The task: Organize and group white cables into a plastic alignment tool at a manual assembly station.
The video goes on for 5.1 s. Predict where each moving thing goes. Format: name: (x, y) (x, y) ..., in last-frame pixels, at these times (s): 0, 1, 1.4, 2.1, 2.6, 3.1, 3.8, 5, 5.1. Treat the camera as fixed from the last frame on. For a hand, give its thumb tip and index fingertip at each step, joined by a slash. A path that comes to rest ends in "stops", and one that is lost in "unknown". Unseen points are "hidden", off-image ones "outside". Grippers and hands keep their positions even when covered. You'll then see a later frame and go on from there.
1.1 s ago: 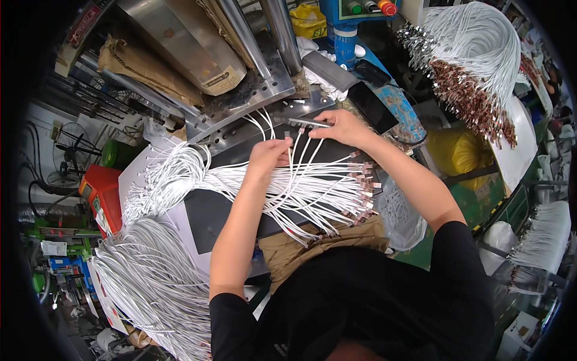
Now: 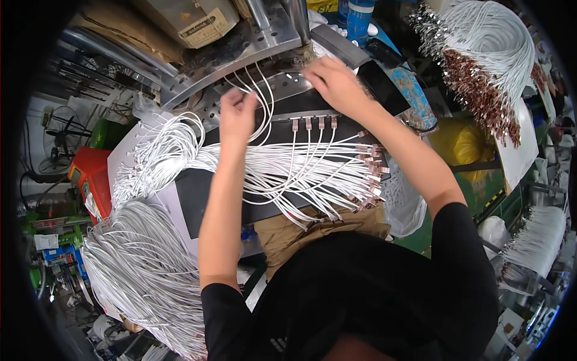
metal bar with white plastic runner: hidden (260, 83) (278, 103) stops
four white cables with copper plugs: (309, 152) (309, 152) (314, 142) (268, 110) (261, 103) (271, 120) (277, 112) (272, 105) (280, 100)
small bunch of molded white cables: (258, 99) (160, 152) hidden hidden hidden hidden hidden hidden hidden
left hand: (260, 91)/(249, 91) (137, 161)/(149, 167) (318, 166)/(313, 162) (269, 81)/(262, 91) (237, 83)/(228, 75) (222, 85)/(219, 71) (216, 70)/(218, 69) (206, 70)/(207, 68) (210, 67)/(211, 64)
right hand: (311, 79)/(307, 69) (271, 67)/(274, 60) (339, 116)/(334, 108) (268, 33)/(268, 27) (247, 82)/(249, 58) (236, 86)/(236, 80) (250, 77)/(247, 71) (246, 73)/(245, 69) (244, 73)/(245, 68)

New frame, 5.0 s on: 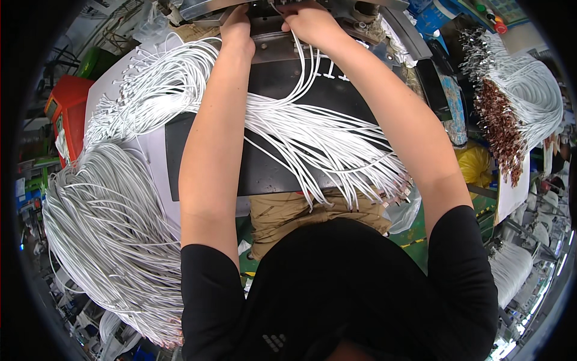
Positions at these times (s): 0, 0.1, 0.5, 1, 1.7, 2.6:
left hand: (240, 1)/outside outside (273, 21)/(268, 9) (285, 15)/outside (233, 195)/(247, 196) (229, 195)/(237, 192)
right hand: (292, 17)/(289, 13) (288, 16)/(288, 12) (295, 24)/(302, 23) (313, 21)/(318, 14) (392, 190)/(390, 189) (375, 198)/(380, 173)

